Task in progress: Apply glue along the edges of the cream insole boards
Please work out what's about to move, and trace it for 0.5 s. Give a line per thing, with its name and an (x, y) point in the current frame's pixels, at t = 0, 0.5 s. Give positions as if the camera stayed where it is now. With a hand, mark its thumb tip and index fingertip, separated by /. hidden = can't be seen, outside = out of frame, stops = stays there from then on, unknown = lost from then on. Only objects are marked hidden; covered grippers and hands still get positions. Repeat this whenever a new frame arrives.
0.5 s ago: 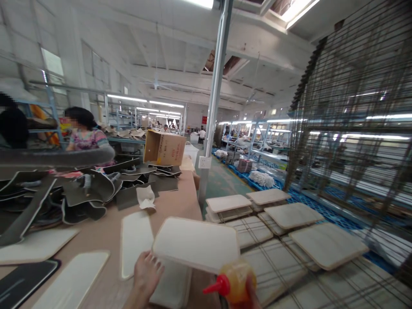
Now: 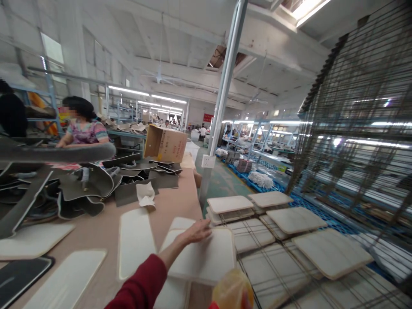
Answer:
cream insole board: (201, 255) (182, 261)
left hand: (211, 235)/(212, 230) (206, 241)/(201, 238)

